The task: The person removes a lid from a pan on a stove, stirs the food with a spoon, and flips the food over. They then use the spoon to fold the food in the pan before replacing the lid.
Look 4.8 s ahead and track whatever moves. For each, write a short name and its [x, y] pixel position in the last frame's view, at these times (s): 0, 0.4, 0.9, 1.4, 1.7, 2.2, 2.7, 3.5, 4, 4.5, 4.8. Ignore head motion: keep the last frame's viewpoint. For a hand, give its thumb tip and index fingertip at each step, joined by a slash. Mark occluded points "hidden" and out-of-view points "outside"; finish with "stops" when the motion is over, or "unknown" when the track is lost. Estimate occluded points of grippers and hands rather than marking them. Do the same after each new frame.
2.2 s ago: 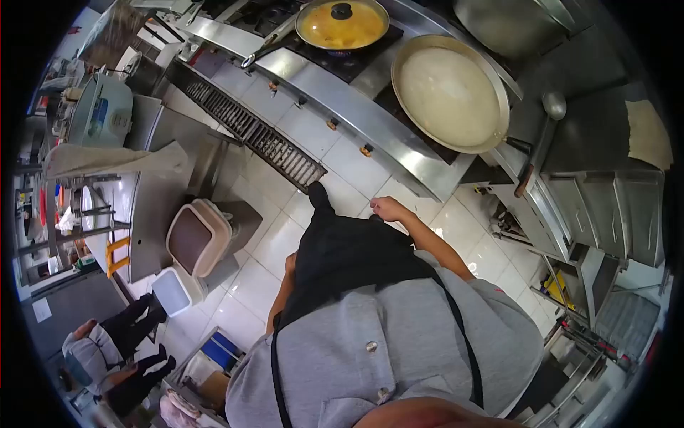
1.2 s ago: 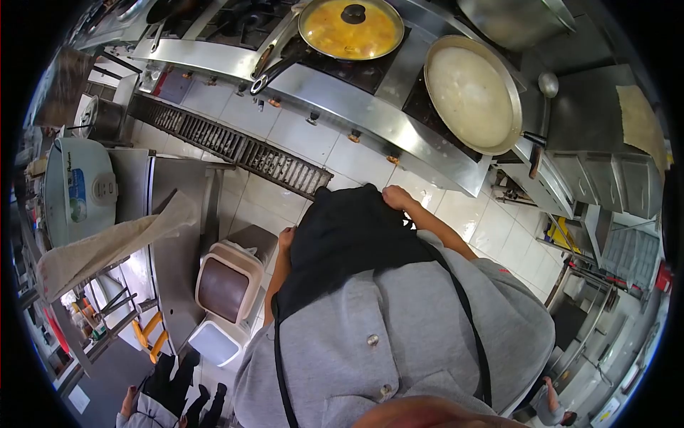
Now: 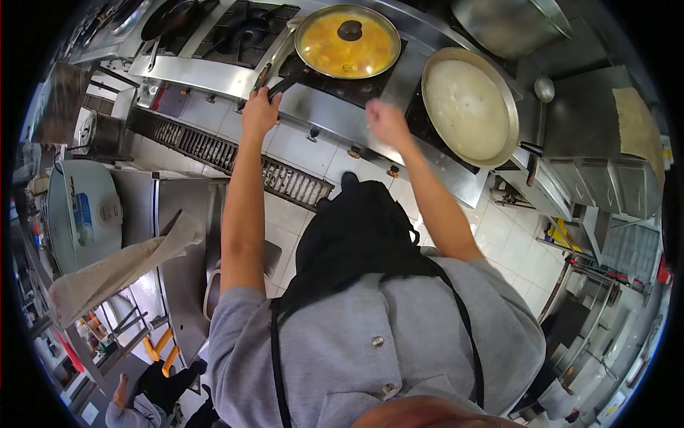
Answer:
glass lid with black knob: [348, 40] [347, 40] [374, 29] [409, 41] [408, 44] [410, 51] [384, 45] [328, 32] [347, 36] [355, 27] [355, 27]
left hand: [280, 94]/[267, 88] [280, 95]/[269, 95] [287, 92]/[283, 98] [294, 94]/[288, 103] [300, 97]/[294, 106] [304, 93]/[296, 103] [293, 98]/[294, 109] [236, 122]/[242, 128] [247, 122]/[251, 129] [248, 120]/[250, 126] [262, 63]/[260, 65]
right hand: [368, 116]/[370, 115] [344, 34]/[341, 20] [385, 14]/[389, 3] [422, 24]/[430, 14] [421, 29]/[429, 20] [424, 34]/[430, 24] [393, 35]/[397, 22] [331, 26]/[331, 15] [345, 33]/[343, 23] [368, 69]/[370, 63] [353, 115]/[353, 113]

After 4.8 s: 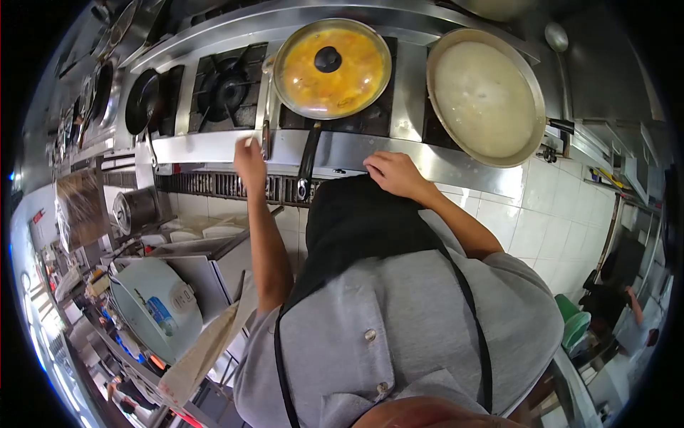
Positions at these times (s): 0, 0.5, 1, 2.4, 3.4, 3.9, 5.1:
glass lid with black knob: [331, 67] [319, 69] [239, 67] [199, 142] [222, 140] [224, 138] [228, 139]
long metal spoon with dark wooden handle: [267, 108] [267, 108] [267, 108] [378, 84] [370, 24] [351, 20] [365, 30]
left hand: [258, 137]/[256, 137] [336, 63]/[334, 45] [223, 42]/[214, 31] [186, 141]/[181, 139] [214, 139]/[206, 133] [219, 137]/[210, 130] [224, 138]/[215, 130]
right hand: [369, 168]/[368, 164] [281, 192]/[279, 185] [264, 152]/[262, 142] [389, 135]/[387, 106] [403, 26]/[390, 16] [378, 9]/[349, 4] [398, 51]/[381, 28]

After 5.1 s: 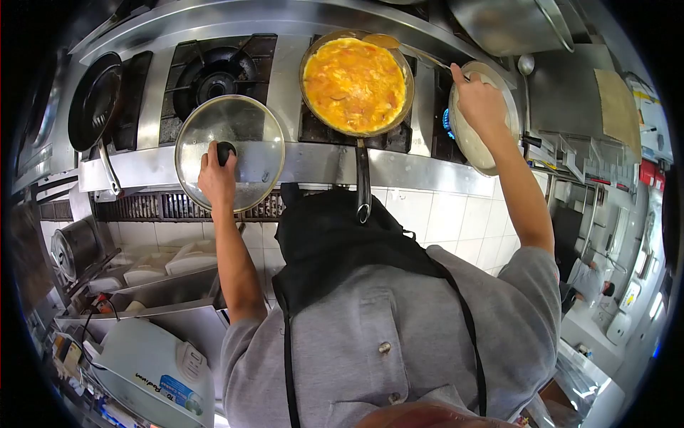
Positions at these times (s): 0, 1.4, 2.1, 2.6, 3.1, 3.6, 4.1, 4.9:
glass lid with black knob: [230, 153] [224, 112] stops
long metal spoon with dark wooden handle: [419, 53] [441, 94] [417, 117] [419, 127] [416, 124] [422, 128] [400, 131] [362, 128]
left hand: [230, 151]/[215, 141] [345, 163]/[327, 158] [369, 186]/[356, 196] stops
right hand: [467, 92]/[456, 66] [468, 71]/[472, 72] [456, 103]/[457, 110] [453, 127]/[452, 131] [455, 122]/[452, 129] [457, 125]/[456, 128] [437, 134]/[432, 132] [378, 144]/[375, 146]

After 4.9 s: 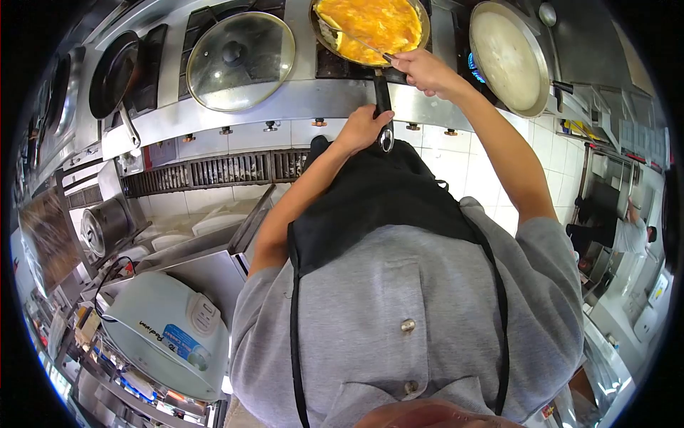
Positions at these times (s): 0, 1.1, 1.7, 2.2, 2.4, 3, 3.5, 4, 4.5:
long metal spoon with dark wooden handle: [374, 49] [338, 16] [429, 24] [436, 27] [428, 31] [432, 35] [442, 10] [450, 22] [455, 14]
right hand: [393, 63]/[391, 68] [342, 23]/[335, 31] [455, 46]/[450, 56] [482, 69]/[477, 52] [471, 73]/[465, 54] [478, 79]/[471, 58] [470, 48]/[469, 31] [484, 51]/[478, 39] [487, 47]/[483, 32]

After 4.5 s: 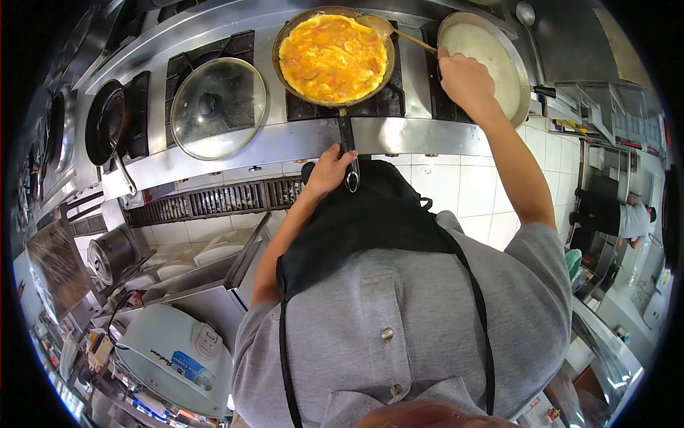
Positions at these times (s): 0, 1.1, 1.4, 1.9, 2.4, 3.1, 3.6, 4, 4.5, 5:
long metal spoon with dark wooden handle: [413, 41] [409, 65] [408, 58] [390, 67] [410, 98] [399, 100] [399, 97] [404, 100] [424, 95] [424, 89]
right hand: [449, 72]/[445, 55] [433, 122]/[438, 99] [439, 109]/[439, 85] [430, 117]/[424, 92] [486, 133]/[456, 106] [446, 150]/[431, 119] [446, 148]/[432, 116] [455, 149]/[438, 115] [484, 130]/[459, 103] [480, 124]/[456, 100]

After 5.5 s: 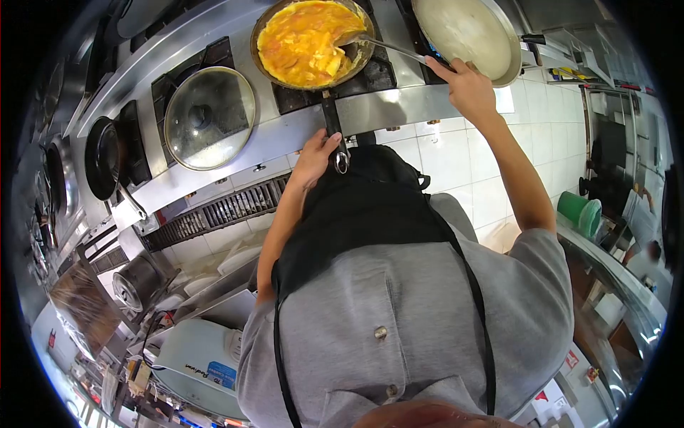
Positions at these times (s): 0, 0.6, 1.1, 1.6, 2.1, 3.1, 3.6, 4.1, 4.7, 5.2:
long metal spoon with dark wooden handle: [395, 49] [410, 51] [421, 17] [406, 12] [417, 12] [372, 49] [376, 30] [376, 20] [366, 40] [377, 22]
right hand: [457, 82]/[427, 59] [475, 83]/[447, 59] [481, 27]/[447, 10] [456, 21]/[432, 8] [466, 25]/[442, 11] [430, 85]/[409, 61] [423, 57]/[405, 37] [417, 46]/[397, 25] [423, 69]/[398, 45] [418, 53]/[399, 31]

